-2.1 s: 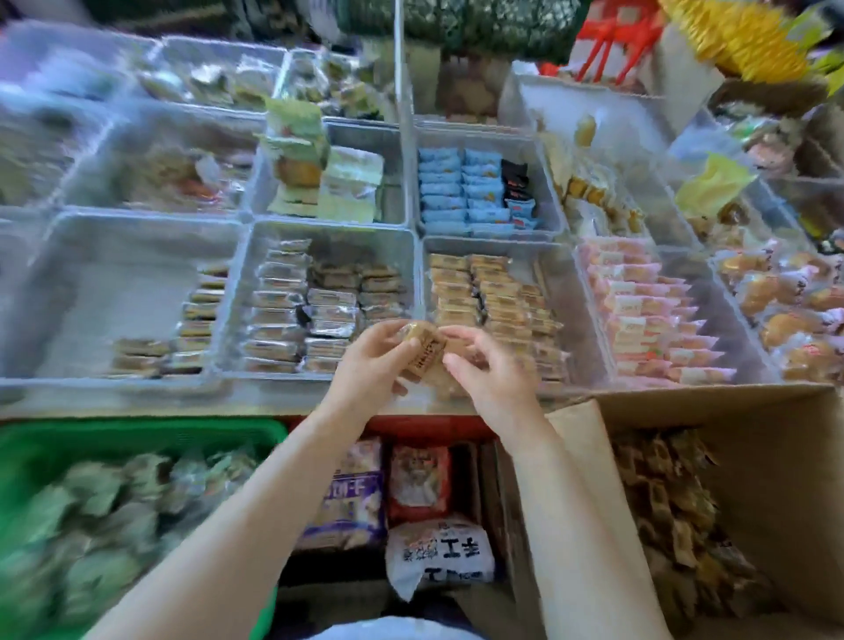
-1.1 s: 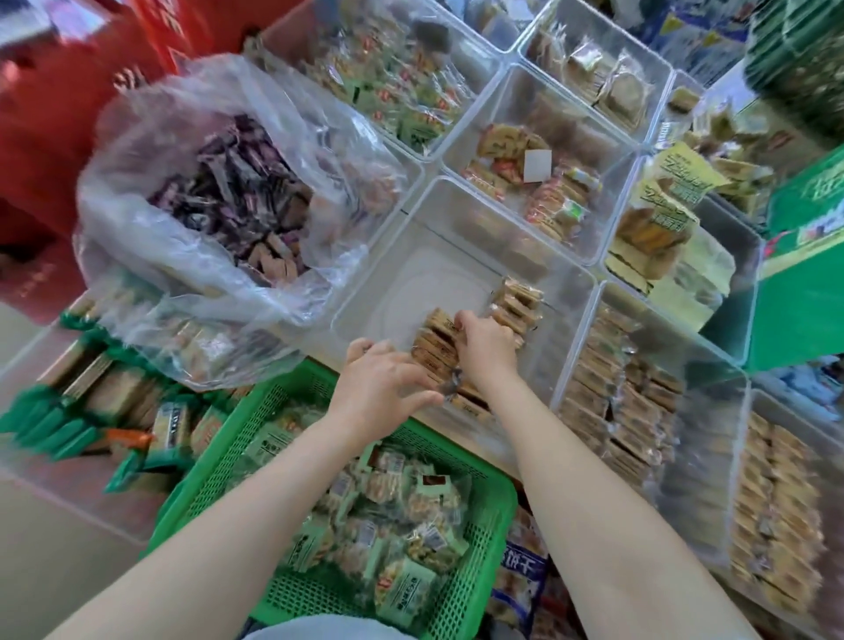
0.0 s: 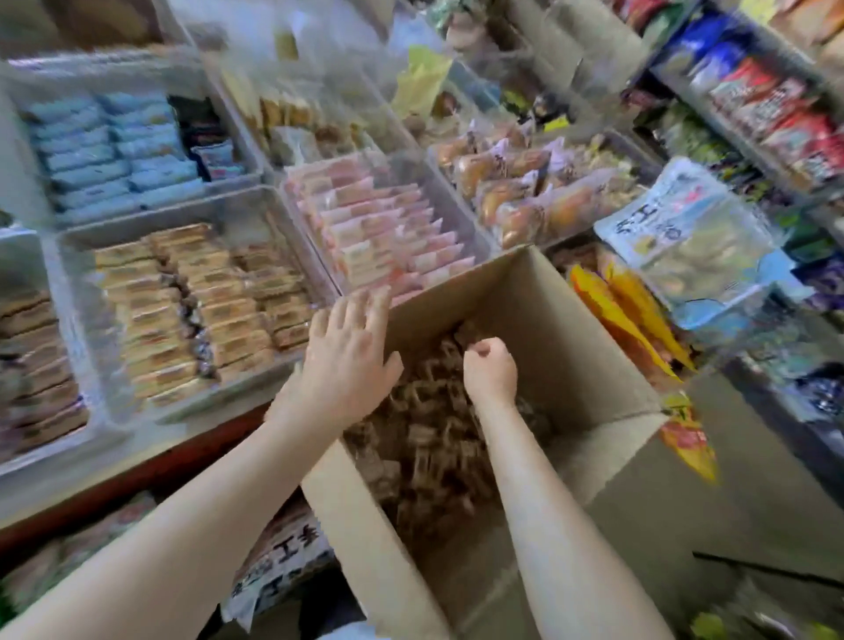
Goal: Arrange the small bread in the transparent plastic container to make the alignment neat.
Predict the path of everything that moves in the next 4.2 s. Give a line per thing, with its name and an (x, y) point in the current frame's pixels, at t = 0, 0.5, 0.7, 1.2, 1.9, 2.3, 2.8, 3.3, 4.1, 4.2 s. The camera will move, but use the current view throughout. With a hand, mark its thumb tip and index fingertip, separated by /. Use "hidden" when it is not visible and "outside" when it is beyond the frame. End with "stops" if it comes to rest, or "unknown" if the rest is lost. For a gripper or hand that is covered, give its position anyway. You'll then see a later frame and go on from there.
small tan wrapped bread: hidden hidden hidden (384, 347) outside outside outside stops
left hand: (394, 347)/(379, 290) (394, 371)/(379, 294) (395, 370)/(380, 295) (352, 311)/(358, 306) outside outside outside (188, 374)/(205, 368) (369, 347)/(360, 310) (367, 346)/(359, 312)
right hand: (472, 349)/(467, 349) (471, 385)/(483, 361) (453, 381)/(468, 378) (394, 320)/(348, 334) outside outside outside (313, 321)/(288, 322) unknown

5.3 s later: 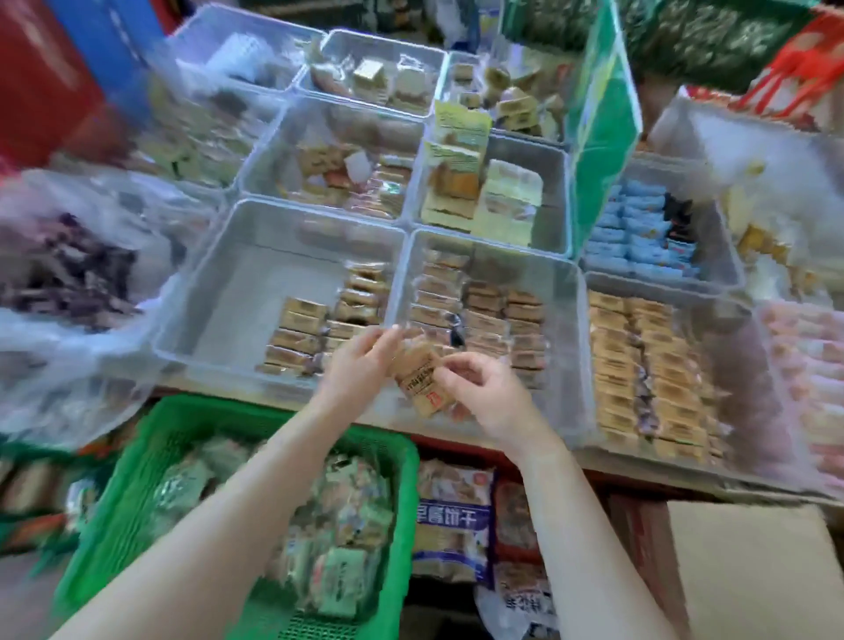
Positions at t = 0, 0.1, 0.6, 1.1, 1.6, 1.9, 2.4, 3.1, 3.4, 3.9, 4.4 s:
small tan wrapped bread: (421, 376) (370, 342) (304, 272) (311, 294) stops
small tan wrapped bread: hidden hidden hidden hidden hidden hidden hidden (842, 472) (533, 358) (310, 249) (319, 280)
left hand: (412, 332)/(422, 343) (317, 329)/(324, 337) (270, 338)/(259, 350) (265, 340)/(256, 356) (606, 410)/(601, 415) outside (843, 538)/(826, 485) outside (527, 353)/(511, 346) (277, 334)/(275, 332) (274, 334)/(274, 342)
right hand: (450, 376)/(446, 375) (386, 356)/(392, 350) (312, 279)/(313, 267) (314, 317)/(312, 309) (759, 425)/(737, 427) outside (726, 623)/(719, 614) outside (562, 381)/(567, 372) (316, 257)/(324, 248) (326, 300)/(326, 300)

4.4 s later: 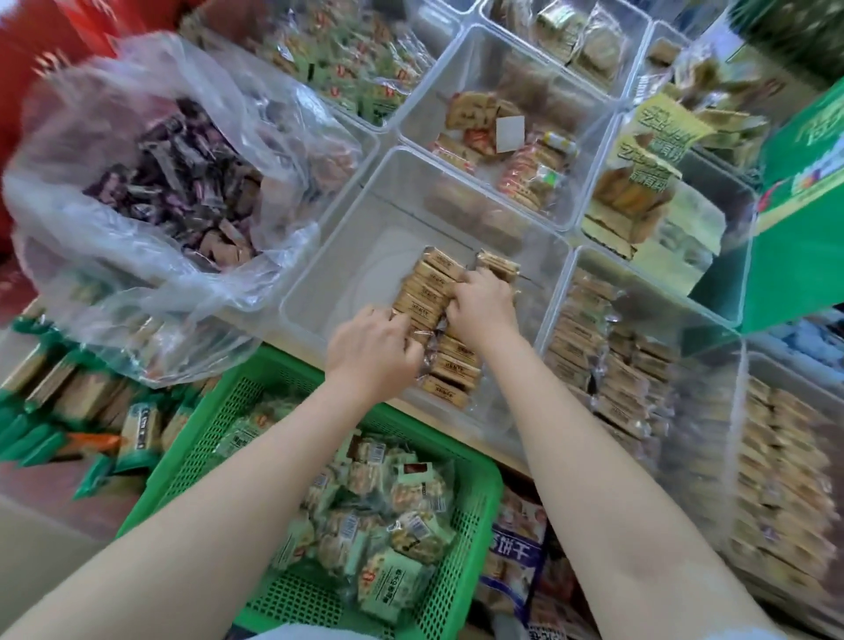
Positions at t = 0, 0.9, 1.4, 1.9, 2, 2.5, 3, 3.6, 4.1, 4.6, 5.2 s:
small tan wrapped bread: hidden hidden hidden hidden hidden outside (605, 436) (447, 222) (453, 246) stops
left hand: (413, 330)/(403, 335) outside outside outside outside outside (652, 431)/(634, 394) (387, 315)/(377, 321) (384, 319)/(371, 336) outside/(836, 578) outside
right hand: (460, 296)/(453, 292) outside outside (725, 607)/(700, 590) (797, 639)/(772, 628) outside (642, 477)/(648, 451) (469, 241)/(470, 223) (470, 282)/(466, 281) outside outside

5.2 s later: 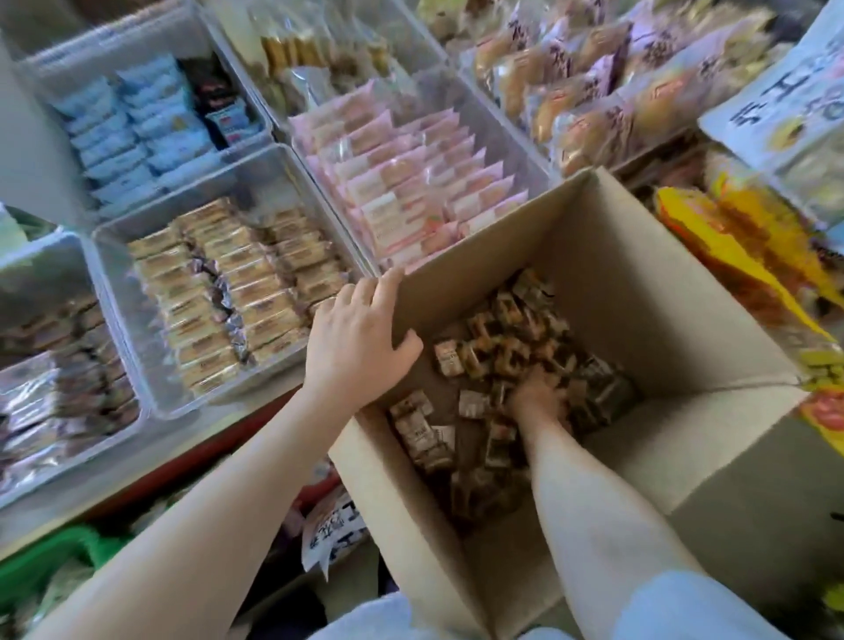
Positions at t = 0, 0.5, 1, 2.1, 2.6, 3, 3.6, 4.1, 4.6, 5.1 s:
small tan wrapped bread: hidden (449, 312) outside outside outside outside outside stops
left hand: (412, 329)/(392, 269) (410, 305)/(392, 263) outside/(1, 387) outside outside outside outside (151, 434)/(172, 401) (402, 331)/(389, 267) (398, 331)/(386, 269)
right hand: (506, 387)/(537, 370) (455, 294)/(436, 293) (55, 355)/(75, 372) outside outside outside outside (312, 349)/(281, 365) (472, 337)/(472, 340) (444, 370)/(474, 352)

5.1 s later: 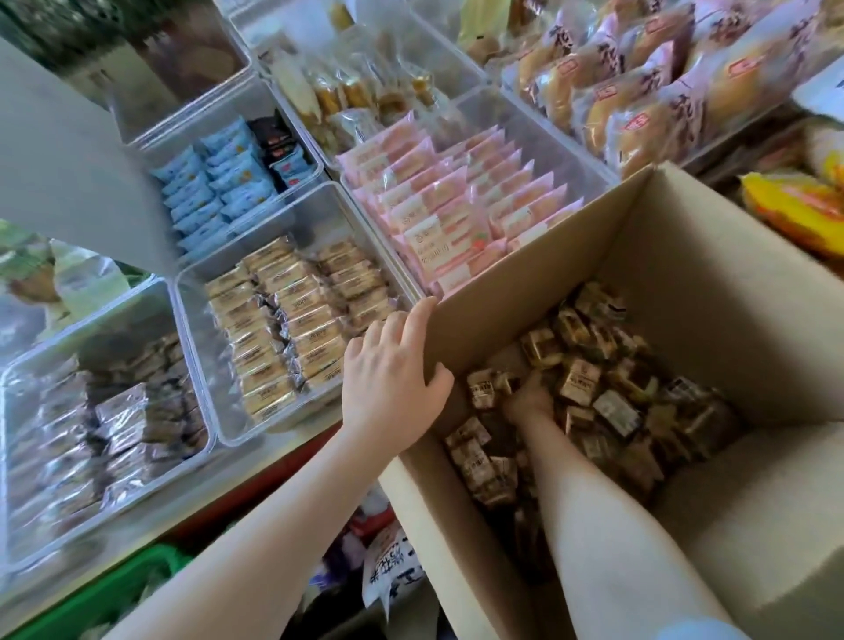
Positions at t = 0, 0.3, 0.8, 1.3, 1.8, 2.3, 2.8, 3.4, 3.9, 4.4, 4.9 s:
small tan wrapped bread: hidden hidden (110, 424) outside outside outside stops
small tan wrapped bread: hidden hidden hidden hidden hidden hidden hidden hidden hidden (436, 380) outside
left hand: (442, 356)/(426, 292) (451, 356)/(428, 289) (56, 451)/(83, 437) outside outside outside outside (406, 374)/(377, 342) (389, 391)/(394, 355) (396, 387)/(395, 354) outside/(8, 478)
right hand: (502, 395)/(534, 376) (501, 320)/(510, 335) (132, 387)/(136, 435) outside outside outside outside (527, 360)/(525, 369) (456, 422)/(489, 409) (444, 348)/(427, 358) outside/(2, 453)

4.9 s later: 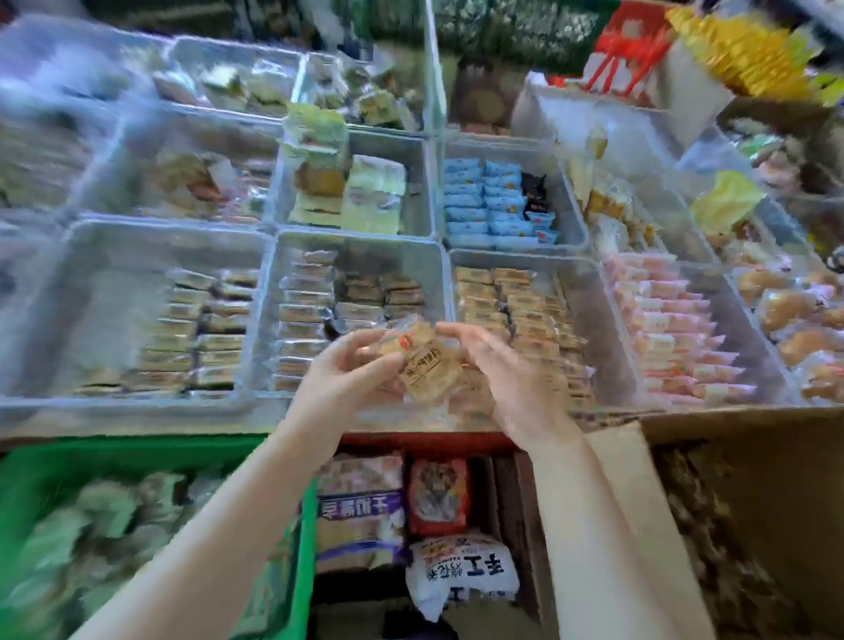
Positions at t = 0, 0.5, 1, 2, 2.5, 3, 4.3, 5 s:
small tan wrapped bread: (419, 359) (111, 306) (79, 311) (105, 357) stops
small tan wrapped bread: hidden hidden hidden hidden hidden hidden (464, 388) (96, 299)
left hand: (413, 366)/(407, 344) (81, 385)/(92, 404) (88, 388)/(83, 407) (164, 373)/(166, 390) (664, 450)/(598, 415) (630, 467)/(634, 437) (449, 383)/(446, 359) (74, 388)/(104, 391)
right hand: (468, 331)/(441, 331) (119, 322)/(129, 295) (75, 325)/(90, 302) (214, 337)/(197, 341) (718, 465)/(700, 459) (598, 491)/(589, 494) (509, 366)/(495, 375) (114, 316)/(126, 295)

